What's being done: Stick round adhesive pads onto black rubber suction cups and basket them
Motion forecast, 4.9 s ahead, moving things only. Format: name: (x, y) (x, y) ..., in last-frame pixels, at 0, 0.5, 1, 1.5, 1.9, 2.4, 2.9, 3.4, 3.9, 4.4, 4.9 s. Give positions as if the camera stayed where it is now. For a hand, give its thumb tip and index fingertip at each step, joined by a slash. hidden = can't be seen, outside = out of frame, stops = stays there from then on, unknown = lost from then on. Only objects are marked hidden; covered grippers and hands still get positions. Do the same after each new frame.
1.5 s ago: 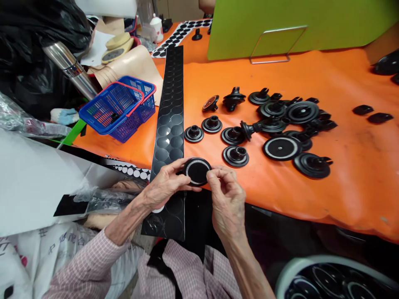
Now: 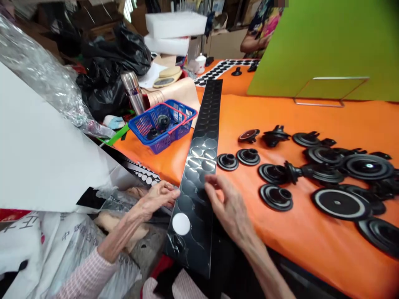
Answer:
long black adhesive pad sheet: (202, 162) (204, 158) (208, 156) (202, 158) (204, 151) stops
black suction cup: (228, 161) (228, 161) (228, 161) (228, 161) (228, 161) (236, 179) (230, 202) (230, 204) (227, 203) (224, 204) (213, 197)
round black adhesive pad: hidden hidden hidden (225, 230) (260, 205) (275, 217) (240, 208) (234, 208) (229, 205) (225, 205) (213, 198)
left hand: (181, 186)/(176, 188) (195, 213)/(196, 195) (202, 232)/(203, 208) (189, 209)/(180, 206) (243, 179)/(236, 179) (241, 168)/(239, 171) (235, 210)/(235, 190) (232, 214)/(234, 194) (228, 212)/(232, 193) (227, 203)/(224, 194) (216, 196)/(213, 187)
right hand: (205, 177)/(203, 175) (201, 223)/(208, 205) (210, 238)/(213, 229) (233, 239)/(222, 228) (268, 211)/(261, 220) (286, 224)/(282, 216) (260, 211)/(253, 216) (250, 209)/(244, 213) (243, 205)/(238, 211) (237, 205)/(236, 209) (223, 197)/(223, 200)

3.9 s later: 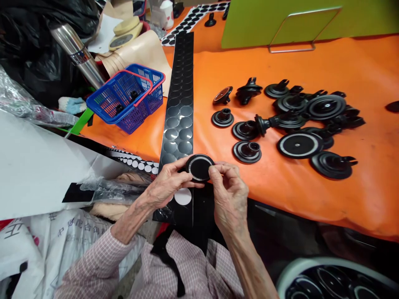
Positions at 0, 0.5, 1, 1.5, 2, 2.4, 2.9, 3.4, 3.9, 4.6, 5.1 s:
black suction cup: (199, 168) (197, 169) (185, 165) (97, 90) hidden hidden hidden hidden hidden hidden hidden
black suction cup: (247, 151) (247, 151) (247, 151) (247, 151) (247, 151) (247, 151) (247, 151) (224, 157) (211, 168) (208, 169) (203, 169)
round black adhesive pad: (199, 169) (197, 170) (185, 166) (97, 88) hidden hidden hidden hidden hidden hidden hidden
round black adhesive pad: hidden hidden hidden hidden hidden (180, 179) (274, 172) (258, 180) (216, 171) (210, 171) (203, 169)
left hand: (198, 175)/(203, 157) (197, 168)/(197, 160) (186, 163)/(185, 156) (128, 139)/(129, 149) (165, 180)/(169, 180) (161, 172)/(157, 174) (247, 150)/(245, 140) (232, 141)/(231, 148) (212, 176)/(215, 156) (210, 176)/(214, 158) (203, 169)/(203, 158)
right hand: (212, 166)/(209, 172) (208, 168)/(208, 172) (194, 163)/(197, 167) (146, 110)/(149, 116) (168, 181)/(173, 171) (185, 180)/(178, 175) (279, 177)/(271, 183) (274, 182)/(271, 185) (234, 168)/(227, 177) (223, 169)/(220, 175) (215, 170)/(212, 175)

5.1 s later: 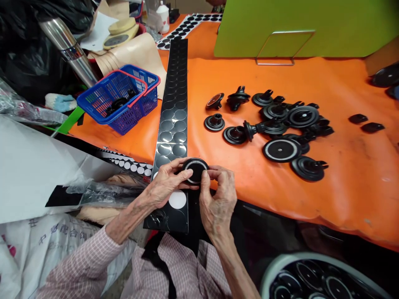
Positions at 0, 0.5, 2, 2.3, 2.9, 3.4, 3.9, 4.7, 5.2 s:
black suction cup: (196, 171) (184, 166) hidden hidden hidden hidden hidden hidden hidden
black suction cup: (214, 123) (214, 123) (214, 123) (214, 123) (216, 125) (204, 159) (206, 169) (203, 170) (196, 169)
round black adhesive pad: (196, 172) (182, 166) hidden hidden hidden hidden hidden hidden hidden
round black adhesive pad: hidden hidden (199, 172) (186, 173) (243, 178) (233, 175) (211, 170) (205, 170) (197, 169)
left hand: (196, 172)/(196, 161) (182, 166)/(182, 156) (168, 179)/(166, 174) (190, 168)/(183, 173) (229, 118)/(225, 115) (211, 160)/(212, 151) (210, 177)/(215, 159) (205, 171)/(209, 159) (197, 169)/(196, 160)
right hand: (207, 173)/(204, 178) (191, 165)/(194, 169) (200, 176)/(194, 177) (191, 182)/(188, 170) (252, 180)/(243, 179) (248, 173)/(243, 181) (226, 169)/(222, 173) (217, 169)/(216, 174) (207, 168)/(212, 167)

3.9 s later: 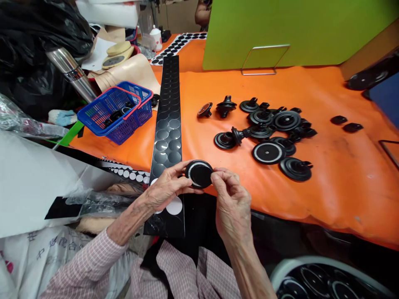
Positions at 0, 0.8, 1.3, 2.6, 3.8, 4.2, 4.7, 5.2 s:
black suction cup: (199, 174) (196, 175) (190, 174) hidden hidden hidden hidden hidden
black suction cup: (224, 140) (224, 140) (224, 140) (224, 140) (219, 141) (202, 155) (204, 171) (202, 172)
round black adhesive pad: (200, 174) (195, 175) (189, 174) hidden hidden hidden hidden hidden
round black adhesive pad: hidden hidden hidden hidden (244, 185) (228, 176) (207, 172) (203, 172)
left hand: (199, 181)/(203, 164) (195, 176)/(199, 165) (188, 174)/(188, 165) (164, 178)/(169, 174) (231, 136)/(223, 137) (206, 151)/(209, 149) (206, 178)/(211, 160) (205, 179)/(211, 162)
right hand: (213, 173)/(211, 177) (207, 174)/(206, 178) (197, 173)/(203, 171) (162, 171)/(161, 168) (258, 188)/(249, 190) (240, 178)/(244, 170) (220, 171)/(216, 177) (215, 171)/(212, 176)

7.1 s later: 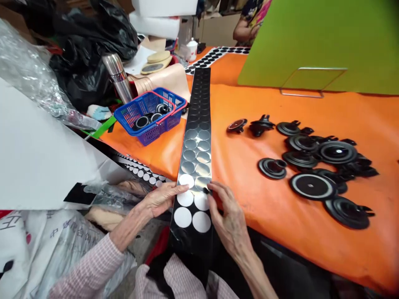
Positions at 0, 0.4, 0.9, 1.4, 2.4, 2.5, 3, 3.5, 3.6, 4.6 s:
black suction cup: (272, 168) (272, 168) (272, 168) (272, 168) (240, 196) (241, 197) (238, 197) (230, 194) (227, 195) (142, 110)
round black adhesive pad: hidden hidden (224, 191) (299, 201) (245, 199) (245, 200) (242, 199) (232, 196) (229, 196) hidden
left hand: (191, 188)/(188, 192) (202, 190)/(200, 191) (197, 179)/(185, 183) (288, 169)/(288, 160) (245, 205)/(250, 185) (245, 207)/(251, 187) (243, 206)/(249, 188) (236, 194)/(234, 184) (234, 193)/(230, 183) (178, 167)/(172, 172)
right hand: (210, 192)/(207, 185) (208, 188)/(205, 183) (231, 197)/(218, 192) (313, 209)/(301, 213) (266, 202)/(258, 208) (263, 202)/(255, 206) (257, 200)/(250, 206) (246, 199)/(244, 202) (242, 199)/(240, 202) (203, 158)/(200, 158)

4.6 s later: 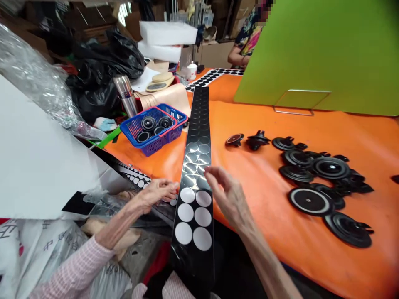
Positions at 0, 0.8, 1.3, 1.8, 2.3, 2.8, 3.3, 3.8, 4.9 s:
long black adhesive pad sheet: (197, 164) (205, 161) (206, 155) stops
black suction cup: (310, 200) (310, 200) (310, 200) (310, 200) (294, 184) (245, 178) (246, 180) (251, 174) (255, 209)
round black adhesive pad: hidden (212, 178) (246, 186) (332, 240) (346, 257) (337, 241) (346, 252) (322, 245) (260, 211)
left hand: (179, 177)/(173, 182) (196, 188)/(193, 188) (241, 173)/(235, 178) (264, 151)/(259, 139) (319, 187)/(312, 185) (256, 170)/(249, 168) (258, 177)/(253, 180) (259, 169)/(253, 170) (260, 219)/(268, 204)
right hand: (203, 169)/(201, 170) (216, 182)/(208, 183) (255, 188)/(246, 195) (336, 248)/(317, 242) (374, 272)/(345, 257) (369, 255)/(346, 253) (378, 266)/(352, 259) (352, 254)/(331, 257) (277, 215)/(267, 218)

